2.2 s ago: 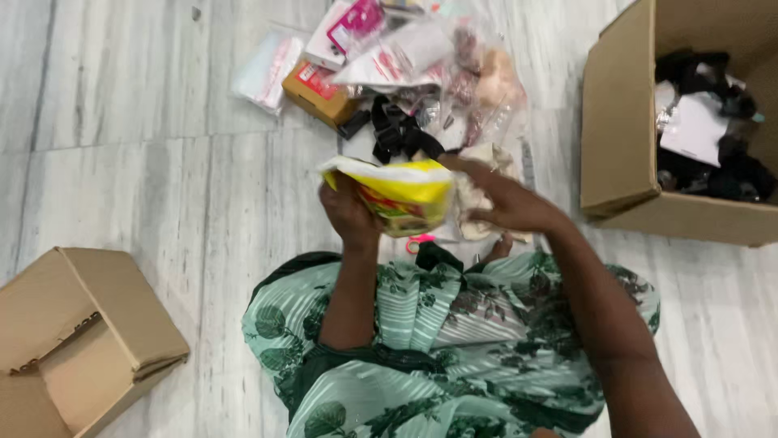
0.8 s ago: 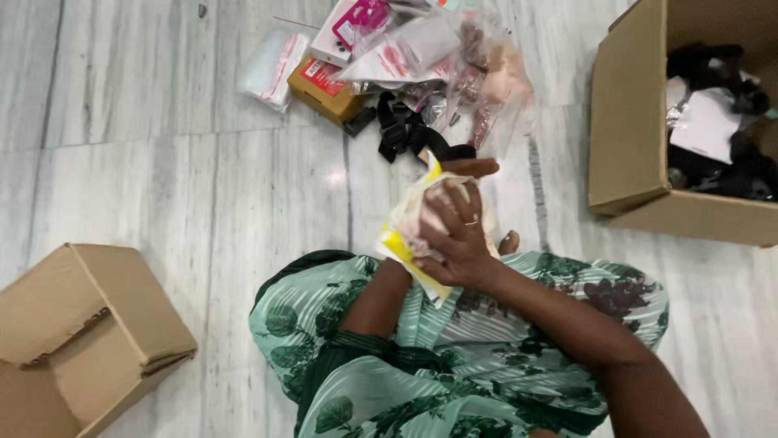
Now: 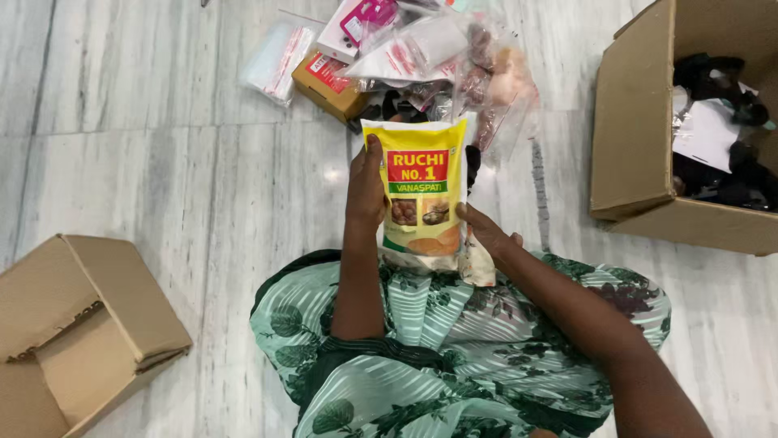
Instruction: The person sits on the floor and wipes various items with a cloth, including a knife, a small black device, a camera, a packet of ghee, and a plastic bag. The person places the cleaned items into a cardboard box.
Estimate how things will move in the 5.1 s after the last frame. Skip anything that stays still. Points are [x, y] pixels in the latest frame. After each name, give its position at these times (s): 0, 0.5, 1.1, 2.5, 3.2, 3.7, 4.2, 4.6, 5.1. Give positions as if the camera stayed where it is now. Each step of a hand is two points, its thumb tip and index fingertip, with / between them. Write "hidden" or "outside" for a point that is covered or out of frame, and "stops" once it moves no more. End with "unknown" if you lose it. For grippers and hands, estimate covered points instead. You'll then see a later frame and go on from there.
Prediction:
yellow ghee packet: [418, 192] [456, 166] [442, 152] [583, 109] [703, 155] stops
cream floral cloth: [479, 259] [500, 243] [469, 209] [501, 199] [501, 198] [492, 238] [480, 234] [487, 227] [487, 227]
clear zip bag with small red items: [495, 124] [495, 124] [495, 124] [495, 124] [495, 124] [495, 124] [495, 124] [514, 127] [456, 147]
left hand: [371, 139]/[396, 125] [432, 156]/[482, 145] [427, 143]/[474, 130] [424, 152]/[441, 144] [466, 192]/[462, 167] [475, 205]/[475, 215] [465, 192]/[469, 169] [457, 183]/[455, 167] [422, 159]/[435, 149]
right hand: [456, 203]/[439, 206] [481, 168]/[480, 170] [430, 224]/[430, 186] [616, 122]/[608, 112] [691, 110]/[704, 98] [496, 229]/[484, 226] [478, 223]/[469, 207] [495, 147]/[492, 133] [493, 152]/[486, 141]

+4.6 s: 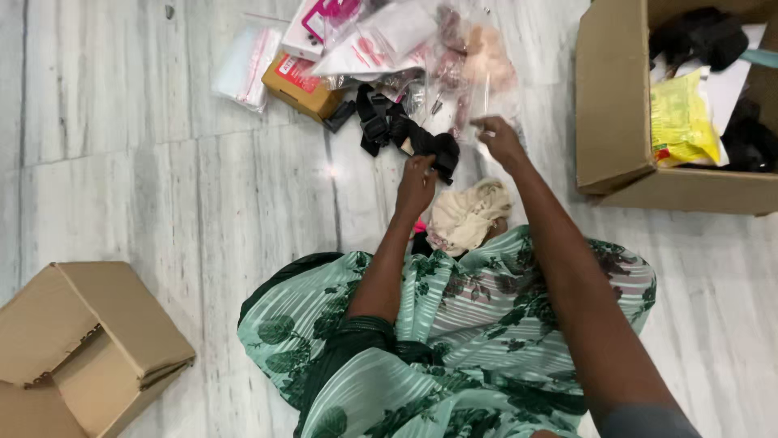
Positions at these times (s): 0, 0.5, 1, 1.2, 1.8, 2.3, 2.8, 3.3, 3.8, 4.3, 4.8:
cream floral cloth: [467, 215] [467, 215] [485, 208] [485, 184] [486, 187] [472, 175] [456, 162] [450, 224] [449, 231] [448, 232] [460, 220]
clear zip bag with small red items: [474, 116] [409, 142] [394, 166] [375, 163] [402, 176] [386, 163] [416, 181] [396, 170] [399, 174] [403, 172] [423, 151]
left hand: [436, 174]/[432, 157] [391, 155]/[405, 143] [362, 182]/[395, 159] [396, 215]/[387, 163] [411, 215]/[411, 184] [401, 201]/[408, 173] [400, 202]/[426, 184] [385, 205]/[404, 173] [416, 220]/[414, 203] [400, 201]/[411, 201] [412, 214]/[412, 189]
right hand: [469, 133]/[464, 119] [459, 142]/[452, 131] [452, 222]/[440, 211] [492, 166]/[489, 146] [492, 164]/[482, 141] [506, 176]/[501, 143] [464, 156]/[463, 145] [450, 203]/[445, 187] [461, 200]/[449, 184] [453, 200]/[441, 183] [477, 170]/[465, 151]

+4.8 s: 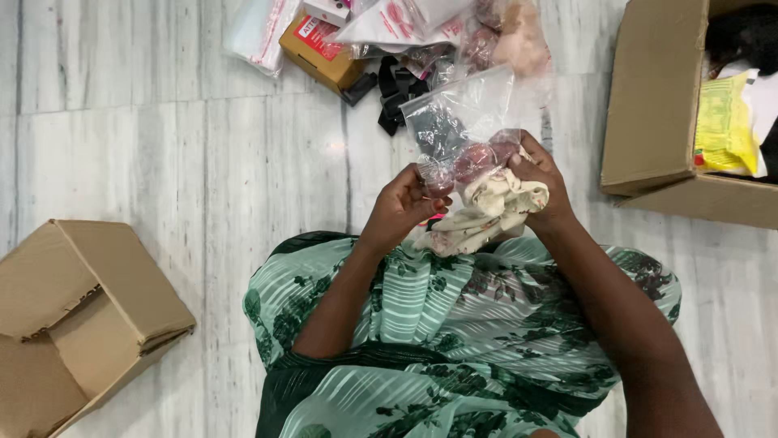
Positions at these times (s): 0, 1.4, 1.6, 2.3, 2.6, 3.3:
cream floral cloth: [486, 211] [490, 190] [530, 174] [470, 161] [431, 198] [480, 188]
clear zip bag with small red items: [459, 134] [392, 178] [388, 178] [460, 203] [396, 154] [403, 176]
left hand: [436, 200]/[438, 173] [347, 163]/[410, 132] [351, 163]/[412, 133] [442, 197]/[462, 189] [384, 166]/[421, 167] [383, 160]/[420, 135]
right hand: [512, 158]/[498, 137] [476, 201]/[469, 187] [537, 167]/[551, 143] [483, 169]/[477, 139] [432, 228]/[408, 210] [500, 149]/[490, 136]

